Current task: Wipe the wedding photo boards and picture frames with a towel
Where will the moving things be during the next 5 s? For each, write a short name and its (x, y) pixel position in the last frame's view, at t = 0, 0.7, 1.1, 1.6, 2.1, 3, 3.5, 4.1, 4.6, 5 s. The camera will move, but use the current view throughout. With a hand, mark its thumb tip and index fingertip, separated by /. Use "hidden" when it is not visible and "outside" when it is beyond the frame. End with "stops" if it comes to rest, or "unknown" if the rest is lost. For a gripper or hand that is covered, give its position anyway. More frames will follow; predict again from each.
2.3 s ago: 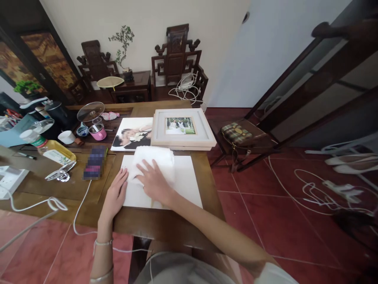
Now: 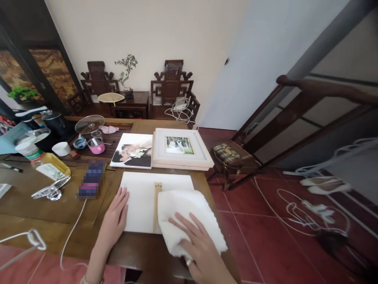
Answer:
white folded towel: (189, 221) (187, 216) (186, 215) (185, 203) (185, 201) (188, 221) (186, 207) (179, 194) (165, 193) (163, 231)
left hand: (128, 206)/(131, 191) (128, 207)/(131, 194) (129, 208)/(131, 194) (131, 199)/(132, 189) (138, 195)/(136, 181) (134, 196)/(135, 182) (134, 195)/(136, 182) stops
right hand: (194, 258)/(177, 251) (189, 246)/(173, 238) (188, 239)/(173, 232) (183, 226)/(171, 219) (185, 225)/(171, 219) (191, 247)/(172, 239) (183, 229)/(171, 223) (174, 210)/(163, 205) (163, 210)/(154, 205) (167, 263)/(151, 261)

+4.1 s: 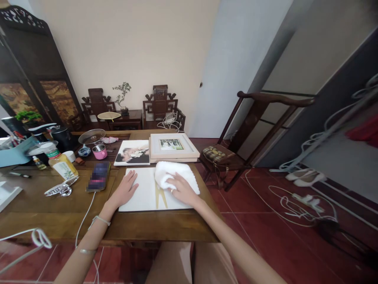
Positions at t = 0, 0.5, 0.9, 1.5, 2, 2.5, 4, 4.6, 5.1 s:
white folded towel: (175, 176) (164, 177) (165, 202) (155, 191) (154, 174) (159, 185) (171, 173) (188, 189) (184, 185)
right hand: (173, 190)/(163, 188) (164, 190)/(156, 188) (171, 225)/(158, 226) (151, 216)/(140, 210) (148, 189)/(140, 183) (156, 199)/(148, 196) (166, 176)/(163, 171) (186, 200)/(182, 193) (182, 197)/(176, 191)

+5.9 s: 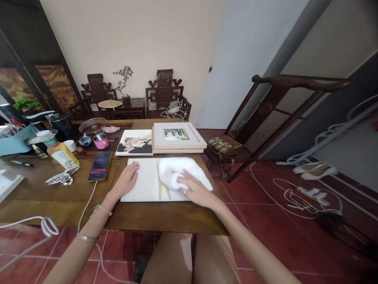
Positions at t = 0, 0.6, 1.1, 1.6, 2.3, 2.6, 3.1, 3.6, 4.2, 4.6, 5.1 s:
white folded towel: (183, 174) (177, 167) (176, 190) (166, 176) (160, 165) (163, 194) (159, 163) (160, 180) (159, 194) (159, 164) (160, 185)
right hand: (179, 189)/(172, 186) (171, 177)/(166, 172) (177, 207)/(169, 207) (164, 194)/(156, 192) (154, 178)/(148, 176) (164, 215)/(155, 215) (152, 175)/(147, 171) (161, 195)/(155, 195) (157, 215)/(147, 212) (150, 177)/(144, 172) (159, 201)/(152, 200)

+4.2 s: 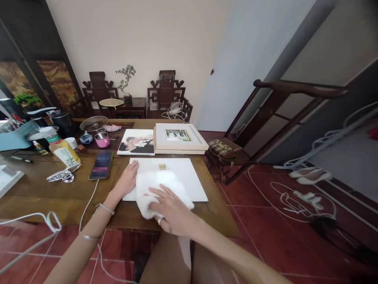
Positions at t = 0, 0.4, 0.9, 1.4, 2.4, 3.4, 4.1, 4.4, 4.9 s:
white folded towel: (162, 193) (162, 164) (163, 185) (148, 162) (191, 180) hidden (195, 191) (187, 169) (193, 189)
right hand: (160, 215)/(149, 211) (152, 177)/(147, 172) (161, 201)/(154, 200) (138, 161)/(135, 158) (188, 190)/(185, 183) unknown

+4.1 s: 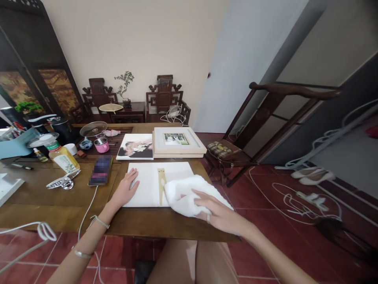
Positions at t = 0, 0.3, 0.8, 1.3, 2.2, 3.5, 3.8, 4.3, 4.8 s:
white folded towel: (194, 196) (185, 174) (191, 195) (187, 180) (187, 180) (184, 178) (186, 205) (174, 184) (164, 178)
right hand: (195, 214)/(189, 205) (180, 181)/(177, 176) (191, 211)/(184, 209) (186, 187)/(188, 190) (182, 196)/(179, 196) (177, 193)/(174, 192) (184, 231)/(180, 227) (162, 202)/(157, 197) (153, 195)/(150, 191)

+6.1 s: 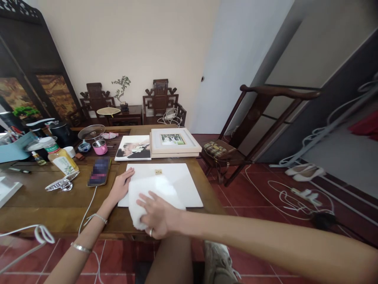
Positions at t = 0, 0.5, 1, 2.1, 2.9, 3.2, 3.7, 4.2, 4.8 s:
white folded towel: (154, 200) (154, 182) (158, 170) (173, 170) (185, 176) (184, 177) (184, 183) (190, 201) (185, 185)
right hand: (147, 229)/(144, 219) (145, 205)/(143, 198) (147, 186)/(146, 182) (172, 181)/(170, 182) (182, 193)/(178, 190) (175, 192)/(172, 189) (178, 201)/(174, 197) (193, 221)/(192, 226) (188, 209)/(186, 211)

